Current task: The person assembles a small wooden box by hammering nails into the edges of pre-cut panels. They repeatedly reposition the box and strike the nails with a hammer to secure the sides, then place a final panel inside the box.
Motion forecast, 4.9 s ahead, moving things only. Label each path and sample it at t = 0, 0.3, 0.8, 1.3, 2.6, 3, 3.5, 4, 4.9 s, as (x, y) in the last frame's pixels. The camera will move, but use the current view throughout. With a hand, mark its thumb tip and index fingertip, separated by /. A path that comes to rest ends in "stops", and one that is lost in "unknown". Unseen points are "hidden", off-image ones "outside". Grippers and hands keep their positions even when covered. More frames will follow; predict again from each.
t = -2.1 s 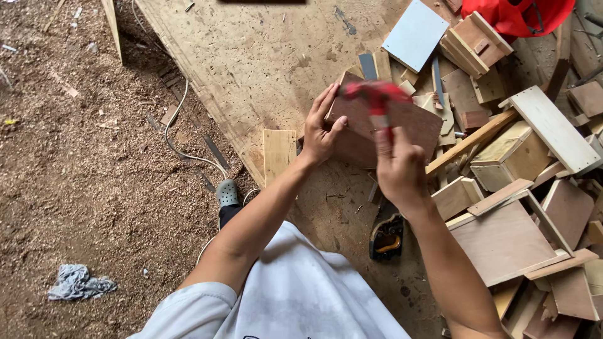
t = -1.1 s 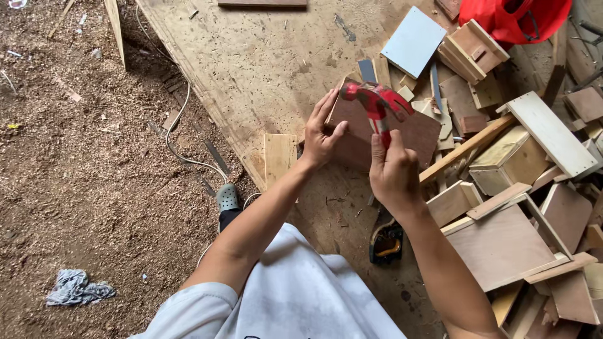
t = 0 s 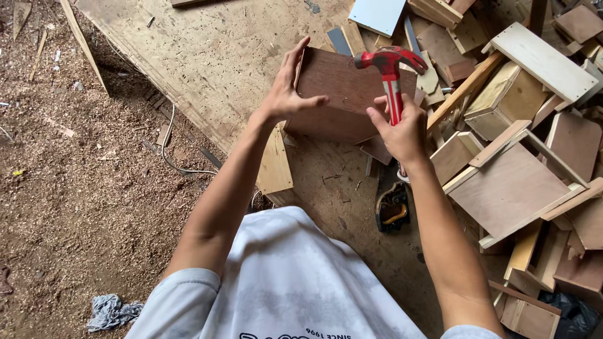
red claw hammer: (394, 100) (408, 102) (402, 104) (424, 74) (419, 124) (393, 106) (390, 108) (390, 109) (385, 119)
brown plywood box with blue-grey interior: (347, 98) (343, 99) (333, 65) (338, 66) (347, 78) (347, 82) (343, 84) (344, 87) (338, 81)
left hand: (324, 102)/(305, 37) (325, 110)/(305, 40) (329, 91)/(273, 48) (339, 78)/(317, 35) (344, 127)/(340, 112) (343, 127)/(342, 121) (346, 134)/(345, 119) (341, 125)/(342, 120) (338, 123)/(329, 134)
right hand: (370, 111)/(381, 104) (395, 106)/(395, 116) (384, 105)/(386, 116) (412, 87)/(432, 89) (388, 136)/(401, 133) (363, 118)/(382, 115) (363, 120)/(378, 118) (377, 119)/(378, 122) (384, 133)/(388, 139)

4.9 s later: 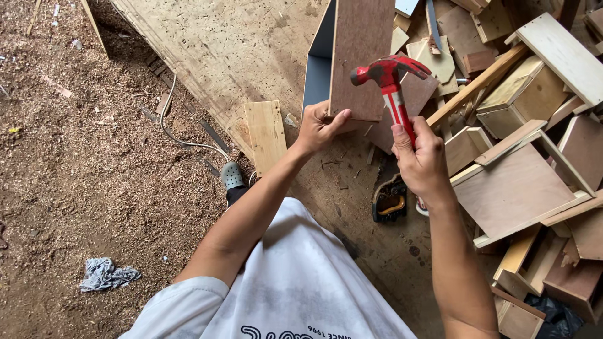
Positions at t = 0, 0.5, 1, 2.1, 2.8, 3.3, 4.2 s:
red claw hammer: (398, 111) (390, 111) (400, 131) (399, 135) (388, 135) (388, 143) (385, 140)
left hand: (347, 111)/(336, 121) (348, 121)/(351, 111) (344, 122)/(348, 99) (345, 118)/(343, 97) (352, 121)/(349, 97) (349, 122)/(346, 101) (348, 120)/(344, 101)
right hand: (394, 127)/(398, 134) (386, 125)/(384, 130) (397, 143)/(401, 154) (393, 148)/(394, 148) (387, 145)/(389, 148) (380, 149)/(387, 154) (382, 148)/(387, 154)

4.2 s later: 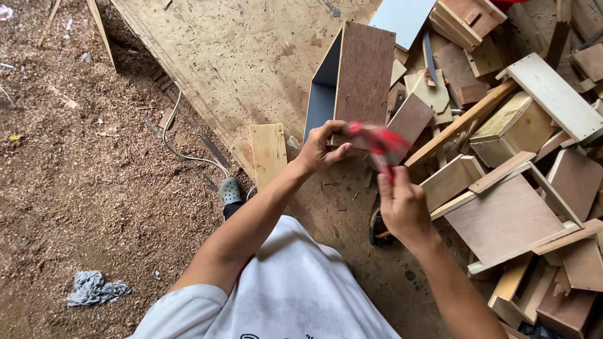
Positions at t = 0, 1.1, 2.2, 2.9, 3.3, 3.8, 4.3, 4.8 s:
red claw hammer: (385, 166) (395, 172) (386, 163) (435, 166) (401, 179) (394, 138) (385, 139) (414, 136)
brown plywood box with blue-grey interior: (352, 89) (353, 90) (352, 90) (355, 89) (359, 90) (352, 83) (345, 78) (363, 90)
left hand: (349, 144)/(346, 126) (353, 159)/(347, 127) (348, 154)/(344, 124) (347, 137)/(329, 95) (349, 137)/(334, 94) (325, 107)/(330, 101) (311, 87)/(320, 79) (359, 143)/(375, 120)
right hand: (383, 174)/(388, 179) (383, 180)/(387, 180) (384, 176)/(387, 182) (424, 176)/(422, 177) (401, 186)/(403, 189) (368, 144)/(376, 156) (362, 136)/(370, 141) (367, 143)/(407, 124)

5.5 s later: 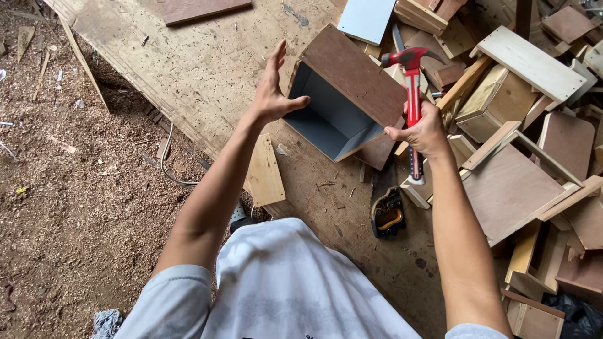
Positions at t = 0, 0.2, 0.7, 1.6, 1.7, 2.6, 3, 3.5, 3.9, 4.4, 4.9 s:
red claw hammer: (414, 102) (417, 96) (423, 97) (334, 84) (339, 83) (374, 99) (371, 94) (343, 102) (353, 96) (352, 106) (433, 64)
left hand: (310, 98)/(282, 35) (306, 85)/(288, 35) (299, 112)/(294, 82) (316, 124)/(292, 57) (319, 122)/(294, 55) (332, 110)/(321, 82) (331, 111)/(316, 84) (329, 111)/(311, 84) (327, 112)/(311, 86) (319, 94)/(312, 75) (320, 91)/(311, 65)
right hand: (385, 134)/(401, 90) (385, 131)/(403, 84) (386, 118)/(413, 85) (307, 108)/(330, 96) (310, 110)/(333, 95) (353, 130)/(356, 101) (360, 106)/(370, 121) (341, 112)/(357, 123) (343, 109)/(358, 122) (347, 113)/(357, 127) (429, 72)/(427, 89)

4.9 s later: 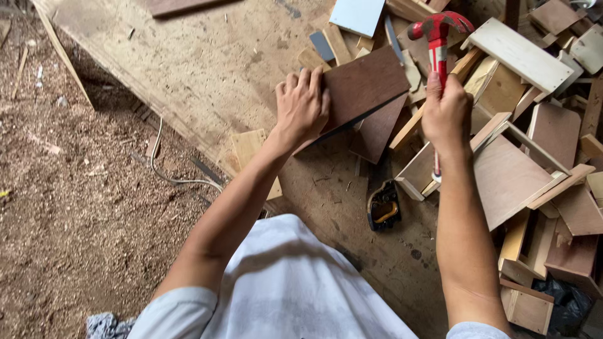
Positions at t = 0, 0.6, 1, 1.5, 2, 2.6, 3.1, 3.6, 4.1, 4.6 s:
red claw hammer: (438, 66) (415, 76) (344, 96) (372, 76) (398, 67) (364, 98) (359, 124) (346, 126) stops
brown plywood box with blue-grey interior: (356, 96) (355, 100) (348, 100) (344, 102) (348, 103) (346, 100) (347, 91) (347, 95) (349, 90) (351, 90)
left hand: (326, 91)/(317, 65) (326, 98)/(322, 68) (310, 100)/(308, 89) (308, 103)/(302, 81) (302, 105)/(311, 94) (309, 104)/(311, 91) (319, 114)/(313, 81) (320, 144)/(313, 87) (327, 145)/(310, 84) (325, 147)/(312, 84)
right hand: (435, 74)/(431, 91) (408, 80)/(415, 93) (344, 109)/(357, 122) (373, 91)/(382, 109) (395, 80)/(398, 95) (366, 109)/(376, 123) (338, 135)/(348, 140) (330, 131)/(338, 115) (329, 128)/(337, 122) (329, 128)/(334, 117)

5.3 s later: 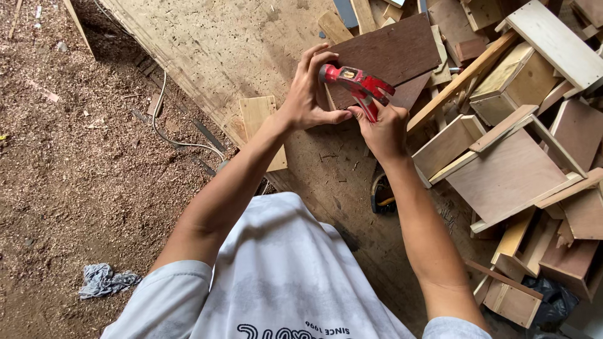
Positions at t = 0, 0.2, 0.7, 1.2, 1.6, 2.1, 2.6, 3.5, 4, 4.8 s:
red claw hammer: (367, 105) (362, 105) (363, 106) (392, 109) (407, 107) (396, 107) (379, 92) (361, 99) (385, 94) (378, 102)
left hand: (348, 115)/(332, 56) (348, 113)/(328, 55) (340, 127)/(333, 65) (334, 120)/(336, 81) (346, 115)/(337, 78) (356, 107)/(335, 78) (351, 101)/(319, 58) (339, 96)/(308, 67) (336, 95)/(301, 67) (339, 96)/(302, 67)
right hand: (350, 106)/(357, 101) (348, 106)/(354, 100) (344, 109)/(353, 100) (367, 115)/(382, 120) (403, 116)/(406, 131) (392, 116)/(405, 132) (359, 104)/(373, 75) (350, 101)/(350, 90) (371, 112)/(383, 109) (377, 119)/(389, 128)

